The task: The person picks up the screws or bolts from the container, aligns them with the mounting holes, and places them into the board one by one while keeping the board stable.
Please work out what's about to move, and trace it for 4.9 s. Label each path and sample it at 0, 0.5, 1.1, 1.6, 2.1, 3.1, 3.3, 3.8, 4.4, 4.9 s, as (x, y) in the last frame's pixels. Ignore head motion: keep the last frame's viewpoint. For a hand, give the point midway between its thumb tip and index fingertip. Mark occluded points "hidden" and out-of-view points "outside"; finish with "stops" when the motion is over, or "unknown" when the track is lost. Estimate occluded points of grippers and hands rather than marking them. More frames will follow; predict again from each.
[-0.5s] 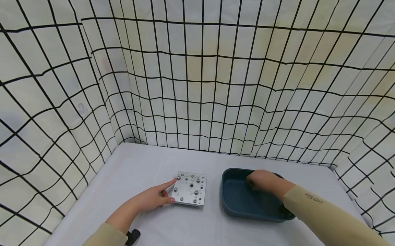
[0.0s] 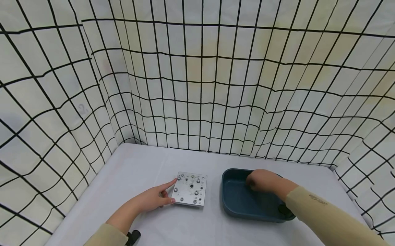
silver bolt: hidden hidden (241, 180) (227, 176) (208, 172) (192, 184) stops
right hand: (241, 186) (240, 183) (233, 179) (218, 175) (200, 173) (184, 183) (184, 185) (183, 187) (191, 180) (218, 176)

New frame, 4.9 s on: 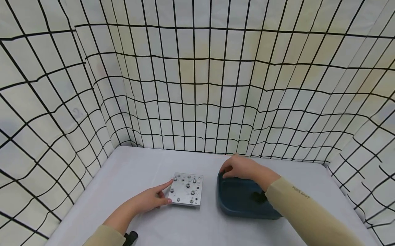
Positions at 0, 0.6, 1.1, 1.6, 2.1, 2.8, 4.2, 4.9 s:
small silver screw: hidden hidden hidden hidden hidden hidden (206, 173) (183, 177)
right hand: (214, 175) (246, 182) (250, 186) (252, 188) (252, 189) (242, 181) (199, 172) (177, 177)

